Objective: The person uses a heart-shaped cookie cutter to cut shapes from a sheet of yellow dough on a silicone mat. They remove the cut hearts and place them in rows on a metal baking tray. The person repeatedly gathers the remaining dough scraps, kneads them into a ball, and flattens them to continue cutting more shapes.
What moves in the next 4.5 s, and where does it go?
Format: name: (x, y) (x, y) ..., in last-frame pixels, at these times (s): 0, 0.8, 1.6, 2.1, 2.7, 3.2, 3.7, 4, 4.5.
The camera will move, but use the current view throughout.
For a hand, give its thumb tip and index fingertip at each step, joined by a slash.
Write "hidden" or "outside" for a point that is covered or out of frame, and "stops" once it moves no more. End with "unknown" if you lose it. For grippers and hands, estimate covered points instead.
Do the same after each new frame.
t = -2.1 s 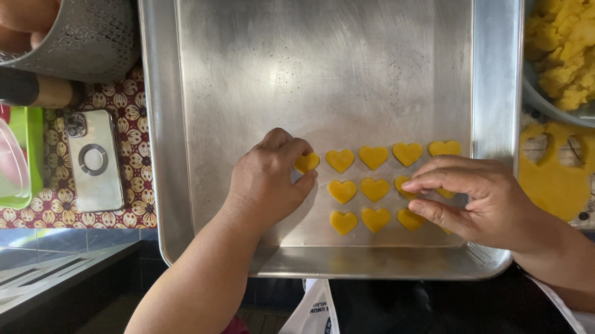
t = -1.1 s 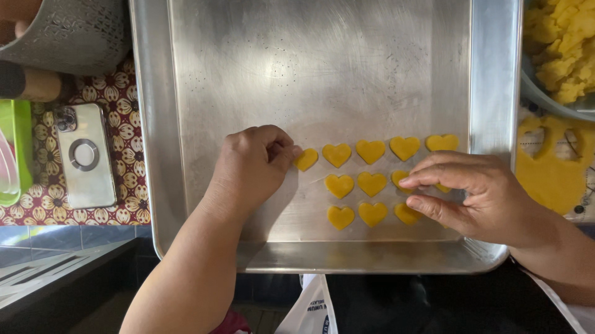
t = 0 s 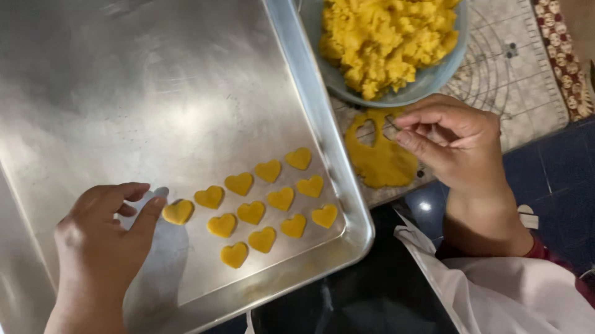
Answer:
heart-shaped metal cookie cutter: (394, 126) (394, 126) (351, 171) (347, 171) (348, 173) (347, 172) (346, 171) (351, 174) (346, 173)
left hand: (161, 200)/(146, 193) (402, 222)/(367, 147) (390, 228)/(366, 148) (404, 214)/(360, 159) (402, 228)/(350, 166) (405, 223)/(347, 165) (403, 222)/(352, 156) (400, 233)/(355, 147) (365, 143)/(362, 159)
right hand: (395, 136)/(399, 120) (439, 126)/(449, 104) (371, 174)/(380, 145) (365, 169)/(374, 146) (369, 168)/(378, 145) (364, 165)/(378, 142) (362, 164)/(377, 141) (379, 159)/(384, 140) (374, 158)/(381, 145)

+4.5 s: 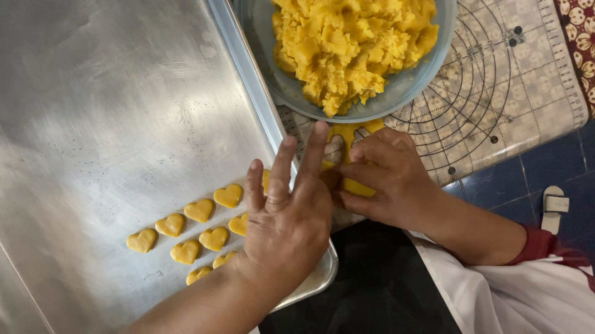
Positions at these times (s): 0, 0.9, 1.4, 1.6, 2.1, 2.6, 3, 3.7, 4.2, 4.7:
heart-shaped metal cookie cutter: (332, 181) (331, 180) (332, 181) (331, 178) (329, 181) (330, 183) (334, 181) (336, 175) (347, 180) (342, 188)
left hand: (310, 181)/(314, 194) (322, 185)/(316, 184) (326, 192)/(312, 193) (313, 178)/(306, 187) (315, 177)/(314, 165) (315, 180)/(314, 166) (313, 178)/(313, 149) (336, 178)/(328, 134) (350, 192)/(359, 157) (359, 191)/(365, 167)
right hand: (335, 185)/(340, 173) (333, 193)/(334, 178) (336, 191)/(334, 174) (341, 169)/(334, 171) (350, 173)/(330, 170) (348, 166)/(338, 174) (356, 181)/(340, 186) (346, 181)/(338, 156) (352, 212)/(353, 166) (328, 213)/(345, 170)

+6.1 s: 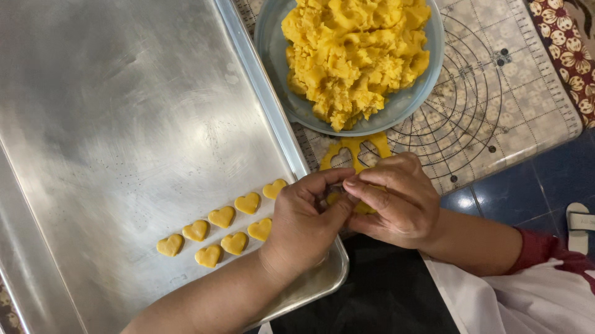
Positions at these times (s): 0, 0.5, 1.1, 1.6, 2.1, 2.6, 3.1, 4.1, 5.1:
left hand: (351, 193)/(350, 170) (353, 195)/(353, 176) (354, 194)/(360, 181) (352, 195)/(356, 179) (350, 193)/(356, 173) (352, 192)/(358, 177) (350, 191)/(360, 180) (347, 190)/(357, 177) (340, 192)/(347, 169)
right hand: (338, 201)/(347, 187) (338, 202)/(348, 188) (341, 223)/(352, 187) (339, 227)/(349, 186) (347, 210)/(363, 182) (342, 218)/(357, 180) (340, 217)/(353, 183) (333, 212)/(346, 183) (333, 204)/(343, 191)

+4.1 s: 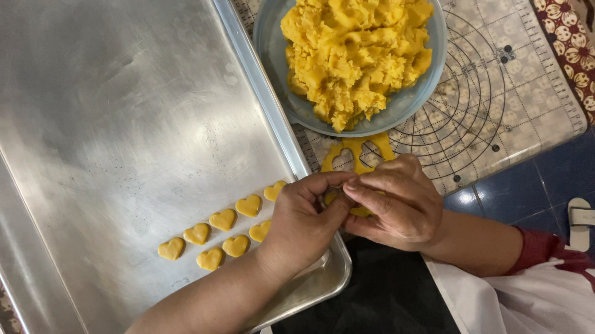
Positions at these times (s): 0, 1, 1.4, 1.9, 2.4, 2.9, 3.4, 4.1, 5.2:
yellow dough heart: (333, 197) (331, 195) (335, 195) (338, 177) (347, 185) (353, 190) (358, 184) (246, 261) (156, 264)
heart-shaped metal cookie cutter: (338, 196) (336, 196) (340, 196) (412, 160) (409, 134) (409, 134) (409, 134) (409, 134) hidden
left hand: (349, 191)/(359, 177) (341, 193)/(349, 170) (345, 199)/(355, 166) (338, 183)/(346, 154) (356, 197)/(349, 155) (362, 206)/(349, 173) (361, 205)/(355, 173) (246, 273)/(239, 241) (152, 271)/(158, 249)
right hand: (335, 213)/(348, 184) (334, 205)/(345, 192) (339, 202)/(350, 191) (402, 166)/(426, 148) (400, 156)/(419, 131) (360, 198)/(361, 183) (369, 189)/(362, 170) (260, 275)/(243, 243) (189, 288)/(165, 257)

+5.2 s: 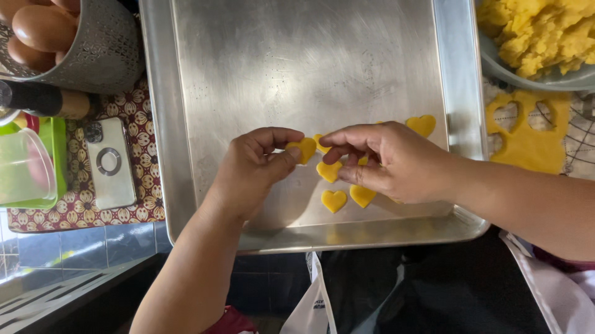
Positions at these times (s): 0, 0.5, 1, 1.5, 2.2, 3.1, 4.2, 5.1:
yellow dough heart: (301, 149) (276, 164) (303, 179) (300, 178) (301, 178) (302, 178) (311, 180) (311, 180)
left hand: (300, 153)/(304, 137) (274, 161)/(273, 151) (303, 177)/(291, 171) (303, 192)/(291, 168) (287, 188)/(287, 170) (292, 185)/(274, 176) (510, 233)/(513, 151) (534, 250)/(517, 164)
right hand: (339, 177)/(316, 143) (312, 150)/(294, 136) (321, 155)/(307, 134) (323, 192)/(315, 172) (314, 180)/(324, 175) (322, 150)/(321, 142) outside (587, 128)/outside

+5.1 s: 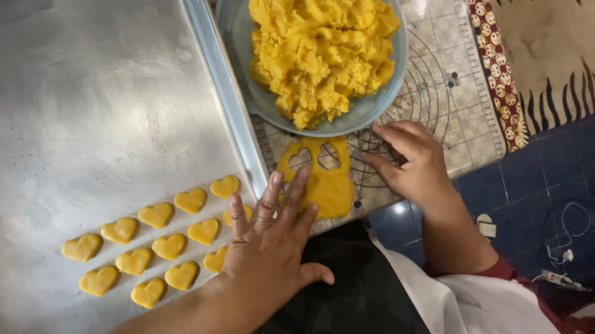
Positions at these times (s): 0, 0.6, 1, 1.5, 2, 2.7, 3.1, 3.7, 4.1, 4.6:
heart-shaped metal cookie cutter: (370, 142) (328, 187) (323, 188) stops
left hand: (340, 282)/(318, 201) (338, 273)/(310, 201) (341, 280)/(314, 197) (341, 277)/(315, 191) (342, 273)/(310, 191) (342, 268)/(305, 192) (343, 269)/(308, 188) (346, 270)/(310, 186) (350, 271)/(310, 178) (344, 267)/(307, 186)
right hand: (363, 158)/(375, 127) (325, 198)/(331, 175) (322, 197)/(326, 175) (328, 193)/(329, 175) (329, 182)/(327, 179) (329, 191)/(324, 179) (322, 192)/(322, 180) (319, 192)/(339, 190) (320, 194)/(322, 179) (318, 196)/(324, 180)

